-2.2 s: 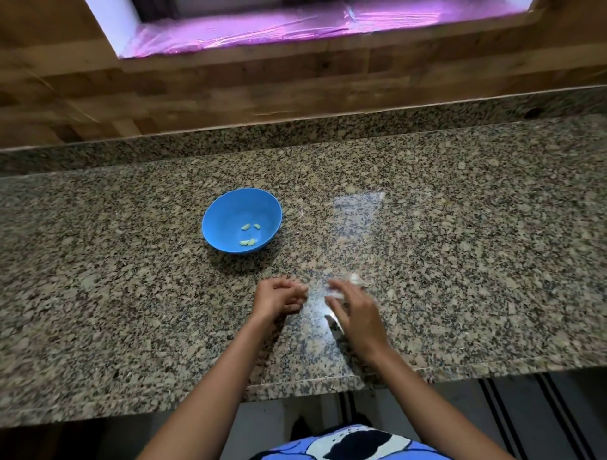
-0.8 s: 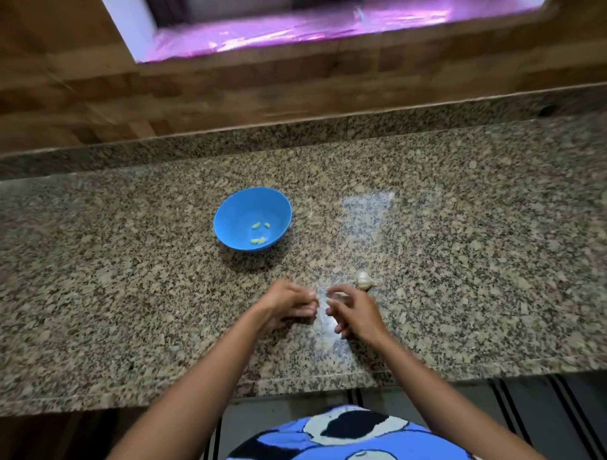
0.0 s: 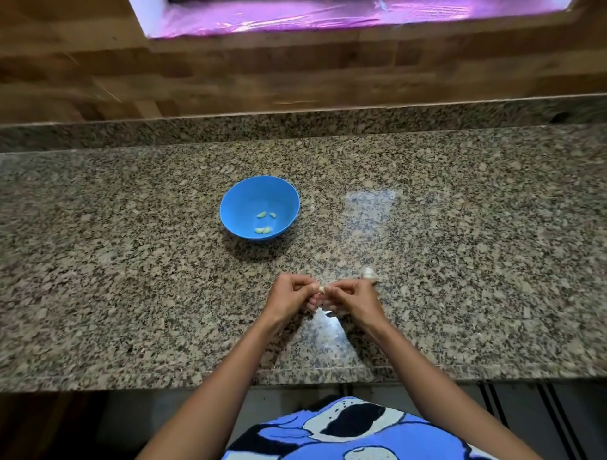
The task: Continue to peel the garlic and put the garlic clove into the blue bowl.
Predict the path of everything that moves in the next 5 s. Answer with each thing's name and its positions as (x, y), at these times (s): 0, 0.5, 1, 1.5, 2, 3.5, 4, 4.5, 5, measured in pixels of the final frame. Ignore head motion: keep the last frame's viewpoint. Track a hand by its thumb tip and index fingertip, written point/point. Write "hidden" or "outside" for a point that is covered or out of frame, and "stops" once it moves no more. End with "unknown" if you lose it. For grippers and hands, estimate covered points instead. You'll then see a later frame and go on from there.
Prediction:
garlic clove: (321, 289) (320, 291) (326, 288) (327, 284) (303, 270) (315, 283) stops
left hand: (316, 287)/(320, 289) (314, 287)/(319, 290) (320, 285)/(326, 279) (324, 288)/(326, 278) (306, 271)/(308, 261) (315, 288)/(313, 275) (315, 287)/(313, 275) (317, 292)/(310, 282) (315, 289)/(319, 278)
right hand: (325, 288)/(321, 289) (324, 292)/(318, 293) (329, 288)/(326, 293) (330, 286)/(326, 291) (336, 282)/(331, 295) (314, 284)/(315, 278) (320, 281)/(316, 284) stops

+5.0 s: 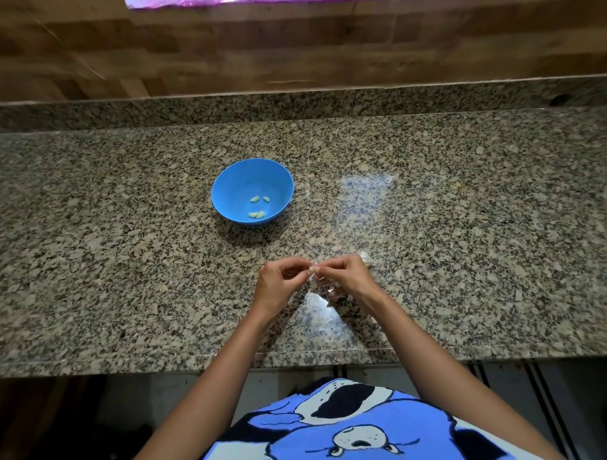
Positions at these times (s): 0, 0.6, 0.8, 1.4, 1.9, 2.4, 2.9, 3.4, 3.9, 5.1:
left hand: (309, 273)/(314, 262) (315, 270)/(317, 259) (312, 264)/(311, 255) (312, 270)/(309, 261) (309, 265)/(308, 257) (303, 265)/(304, 255) (318, 270)/(319, 269) (313, 268)/(316, 272) (312, 266)/(309, 252) (326, 270)/(324, 250)
right hand: (314, 270)/(312, 270) (319, 267)/(315, 270) (316, 262)/(312, 249) (312, 266)/(317, 261) (311, 263)/(310, 259) (324, 267)/(317, 266) (318, 273)/(315, 274) (323, 271)/(318, 280) (320, 267)/(314, 268) (358, 273)/(351, 285)

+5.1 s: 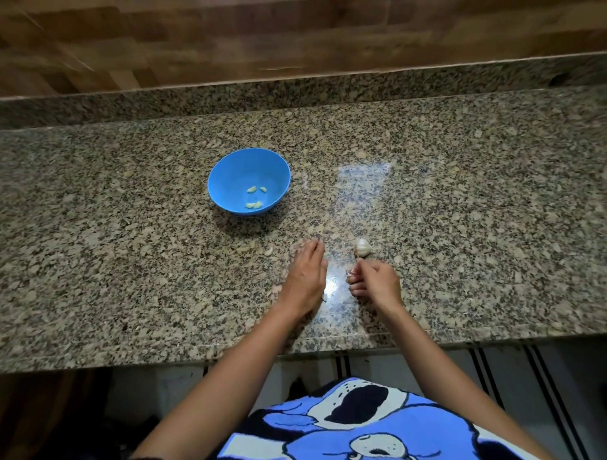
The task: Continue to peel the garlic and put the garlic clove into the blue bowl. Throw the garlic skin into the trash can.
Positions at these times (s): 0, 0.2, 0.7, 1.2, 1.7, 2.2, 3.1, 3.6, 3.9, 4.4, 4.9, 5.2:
garlic skin: hidden hidden hidden (135, 353) outside outside hidden hidden hidden hidden hidden hidden
left hand: (325, 258)/(322, 239) (341, 286)/(337, 267) (284, 323)/(294, 312) (149, 353)/(140, 352) outside outside outside outside outside outside outside (154, 281)/(159, 271)
right hand: (357, 260)/(350, 271) (343, 261)/(346, 271) (331, 273)/(331, 274) (189, 319)/(187, 323) outside outside outside outside outside outside outside (180, 283)/(176, 272)

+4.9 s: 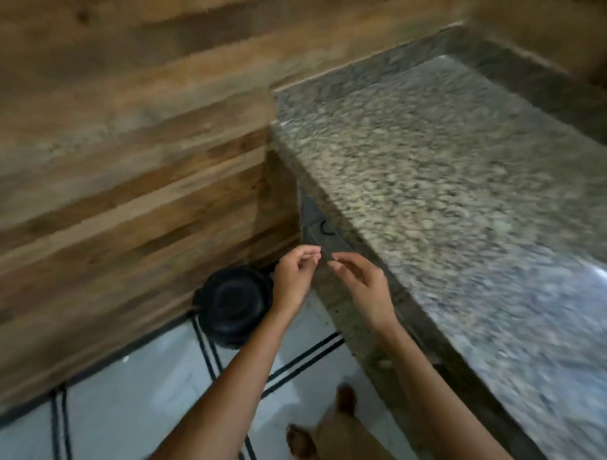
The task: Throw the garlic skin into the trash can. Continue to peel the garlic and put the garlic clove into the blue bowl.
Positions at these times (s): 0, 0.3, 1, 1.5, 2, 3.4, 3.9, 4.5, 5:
left hand: (314, 258)/(321, 252) (586, 352)/(595, 347) outside outside outside outside outside outside outside
right hand: (333, 263)/(328, 256) outside outside outside outside outside outside outside outside

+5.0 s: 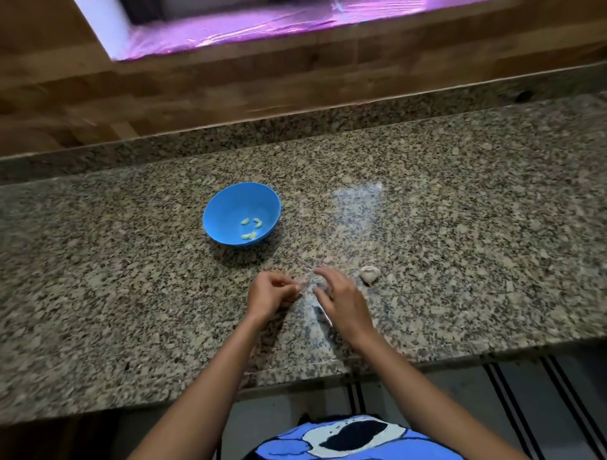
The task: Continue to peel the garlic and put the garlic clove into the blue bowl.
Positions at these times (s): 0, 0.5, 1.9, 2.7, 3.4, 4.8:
garlic clove: (303, 285) hidden (313, 281) (318, 283) (320, 283) (311, 282)
left hand: (301, 288)/(299, 287) (308, 305)/(308, 305) (311, 282)/(315, 278) (314, 282)/(315, 278) (316, 288)/(316, 272) (311, 283)/(311, 276)
right hand: (313, 286)/(313, 263) (307, 322)/(321, 272) (314, 284)/(311, 281) (316, 282)/(313, 292) (319, 284)/(317, 296) (310, 283)/(310, 279)

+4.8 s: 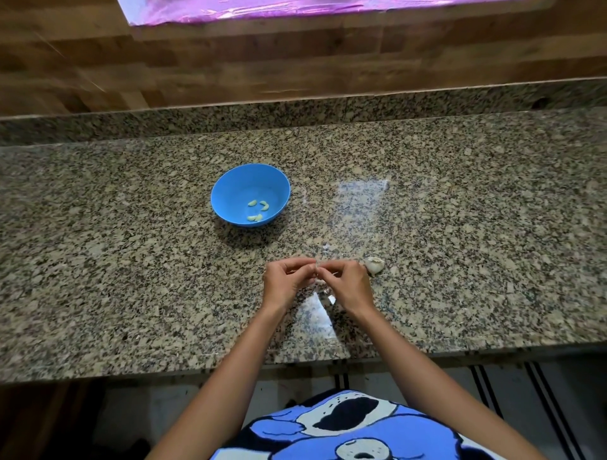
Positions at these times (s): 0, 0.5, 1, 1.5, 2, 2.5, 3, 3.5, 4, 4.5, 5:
garlic clove: (316, 267) (318, 266) (322, 267) (324, 269) (321, 268) (324, 269) (319, 267) (324, 263) (326, 260) (319, 264) (322, 270)
right hand: (314, 268)/(314, 265) (319, 265)/(315, 266) (323, 267)/(318, 270) (324, 270)/(319, 275) (322, 270)/(317, 274) (323, 272)/(320, 272) (316, 265)/(312, 270) (323, 264)/(319, 267) (324, 261)/(319, 264) (319, 269)/(318, 266) (320, 273)/(319, 271)

